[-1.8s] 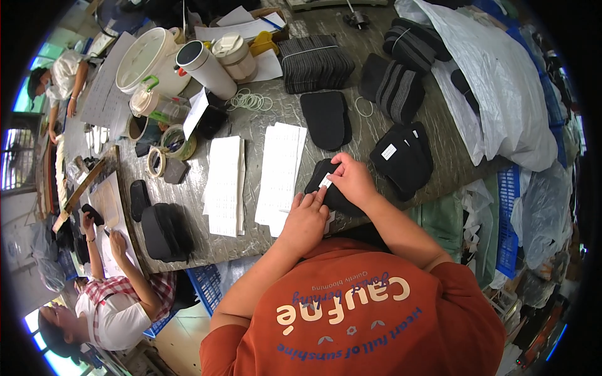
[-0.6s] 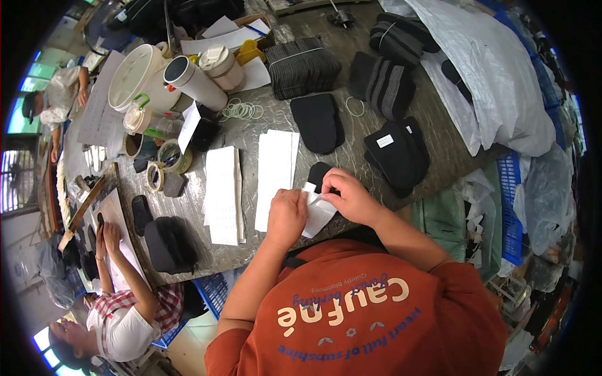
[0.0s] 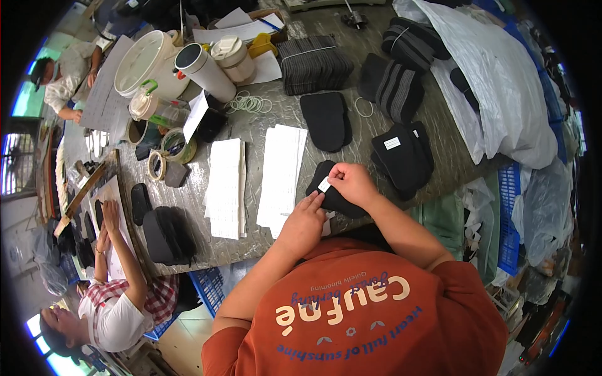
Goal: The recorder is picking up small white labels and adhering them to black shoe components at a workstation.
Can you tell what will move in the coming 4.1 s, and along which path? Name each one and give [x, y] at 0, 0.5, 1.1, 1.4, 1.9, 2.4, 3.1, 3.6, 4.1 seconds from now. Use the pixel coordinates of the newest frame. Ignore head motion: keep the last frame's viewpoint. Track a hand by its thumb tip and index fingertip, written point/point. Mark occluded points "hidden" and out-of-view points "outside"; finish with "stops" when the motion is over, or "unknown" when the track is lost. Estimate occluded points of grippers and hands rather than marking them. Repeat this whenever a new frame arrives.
white label backing sheet: [326, 225] [328, 224] [334, 222] [325, 229] [324, 218] [321, 236] [321, 236] [321, 236] [312, 238]
black shoe piece: [336, 194] [336, 194] [338, 192] [345, 191] [402, 157] stops
black shoe piece: hidden hidden hidden hidden [336, 199] [336, 199] [336, 199] [332, 196] [359, 177]
small white label: [325, 184] [325, 184] [328, 181] [333, 176] [391, 143] stops
small white label: hidden hidden hidden hidden [323, 192] [328, 184] [324, 186] [323, 185] [349, 165]
left hand: [322, 220]/[318, 214] [321, 220]/[321, 213] [327, 218]/[324, 213] [319, 222]/[316, 219] [318, 197]/[312, 202] [324, 224]/[316, 222] [326, 221]/[318, 218] [325, 220]/[317, 217] [315, 218]/[306, 219]
right hand: [329, 181]/[331, 180] [329, 180]/[331, 179] [333, 169]/[339, 162] [344, 163]/[351, 160] [328, 191]/[329, 190] [329, 180]/[330, 180] [327, 181]/[329, 182] [326, 181]/[334, 168] [359, 155]/[365, 151]

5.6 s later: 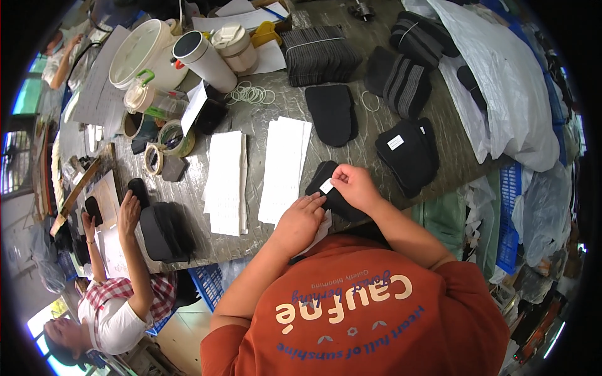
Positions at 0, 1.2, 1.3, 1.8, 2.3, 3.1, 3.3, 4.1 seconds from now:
white label backing sheet: [323, 228] [321, 231] [319, 230] [317, 215] [323, 229] [325, 225] [326, 225] [324, 215]
black shoe piece: [337, 196] [342, 191] [358, 182] [407, 153] [407, 153] [407, 153] [407, 153] hidden
black shoe piece: hidden hidden [338, 188] [338, 188] [338, 188] [338, 188] [338, 198] [405, 153]
small white label: [327, 186] [330, 176] [350, 164] [398, 136] [398, 136] [398, 136] [398, 136] hidden
small white label: hidden hidden hidden [323, 197] [326, 185] [325, 183] [324, 182] [393, 136]
left hand: [319, 219]/[318, 213] [318, 217]/[314, 213] [316, 214]/[313, 210] [303, 196]/[299, 203] [319, 221]/[314, 215] [321, 218]/[317, 213] [321, 218]/[317, 212] [313, 199]/[311, 202]
right hand: [330, 182]/[333, 182] [342, 165]/[350, 163] [361, 154]/[370, 152] [329, 197]/[333, 194] [329, 180]/[331, 181] [329, 178]/[334, 170] [328, 178]/[336, 164] [341, 189]/[343, 185]

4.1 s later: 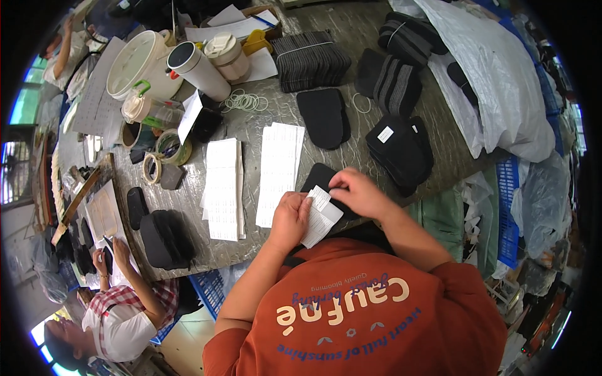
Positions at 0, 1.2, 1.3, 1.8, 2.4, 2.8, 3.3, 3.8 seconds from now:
white label backing sheet: [320, 217] [325, 229] [325, 230] [323, 228] [316, 223] [308, 220] [302, 228] [317, 234]
black shoe piece: [322, 179] [322, 179] [322, 179] [329, 195] [391, 147] stops
small white label: [323, 196] [318, 188] [319, 188] [317, 184] [381, 132] stops
left hand: [308, 201]/[306, 205] [318, 223]/[314, 218] [319, 223]/[315, 218] [317, 221]/[313, 215] [310, 208]/[307, 209] [297, 198]/[297, 209] [292, 203]/[288, 218] [317, 223]/[309, 218]
right hand: [335, 191]/[337, 186] [323, 185]/[325, 174] [324, 184]/[329, 171] [322, 177]/[328, 165] [393, 128]/[399, 121] [317, 193]/[321, 192] [315, 189]/[317, 188] [318, 181]/[320, 181]

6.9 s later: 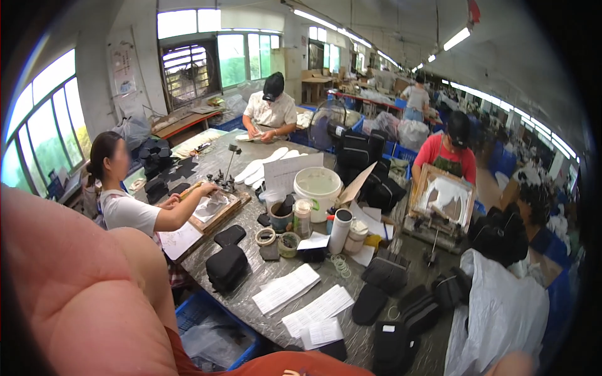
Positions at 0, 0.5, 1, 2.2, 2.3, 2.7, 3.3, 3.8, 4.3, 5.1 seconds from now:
white label backing sheet: [323, 333] [323, 333] [323, 333] [309, 328] [307, 328] [304, 328] [300, 352] [312, 357] [288, 350] [285, 351]
small white label: hidden hidden hidden hidden hidden hidden [343, 336] [323, 347] [331, 340] [330, 340]

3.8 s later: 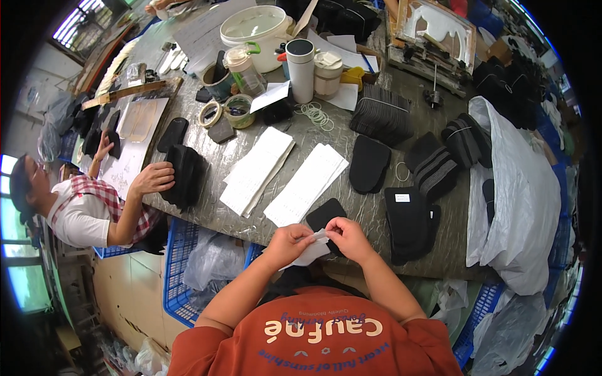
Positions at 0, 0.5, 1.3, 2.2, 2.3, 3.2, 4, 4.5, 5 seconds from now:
white label backing sheet: [310, 250] [281, 246] [278, 247] [274, 249] [273, 252] [311, 252] [312, 255] [276, 255] [276, 256]
black shoe piece: [325, 218] [325, 218] [325, 218] [329, 229] [329, 228] [416, 212] [411, 214] stops
small white label: [320, 233] [327, 217] [325, 217] [325, 216] [325, 216] [408, 206] stops
left hand: [310, 241]/[309, 239] [318, 253]/[314, 251] [316, 254]/[313, 252] [315, 254]/[311, 253] [315, 255]/[310, 254] [317, 243]/[314, 243] [314, 248]/[311, 244] stops
right hand: [327, 234]/[327, 229] [332, 217]/[333, 211] [332, 215]/[334, 207] [334, 213]/[343, 208] [334, 212]/[340, 209] [399, 220]/[410, 201] [339, 215]/[340, 215] [333, 216]/[335, 216] [333, 215]/[335, 215]

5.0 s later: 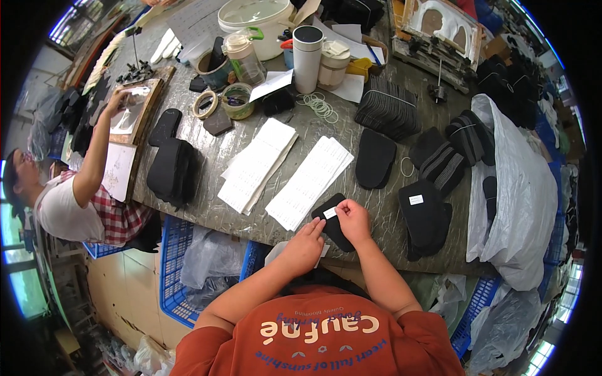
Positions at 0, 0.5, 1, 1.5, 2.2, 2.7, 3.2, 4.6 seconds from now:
white label backing sheet: [278, 253] [276, 252] [276, 251] [318, 253] [302, 244] [316, 245] [327, 255] [326, 256]
black shoe piece: [336, 226] [336, 226] [336, 226] [339, 226] [436, 216] stops
short stack of black shoe pieces: [375, 159] [375, 159] [375, 159] [375, 159] [358, 189] [353, 221] stops
small white label: [330, 212] [331, 212] [330, 211] [334, 212] [433, 199] stops
small white label: hidden hidden hidden hidden hidden [326, 230] [340, 217] [340, 213]
left hand: [316, 249]/[315, 243] [316, 245]/[317, 239] [316, 244]/[316, 237] [317, 244]/[315, 240] [300, 224]/[298, 229] [313, 223]/[309, 231] [328, 248]/[325, 242] [325, 249]/[323, 243]
right hand: [336, 210]/[338, 210] [337, 209]/[339, 209] [335, 208]/[345, 200] [346, 210]/[354, 205] [340, 214]/[355, 187] [334, 230]/[337, 228] [348, 214]/[349, 216] [349, 210]/[359, 205]

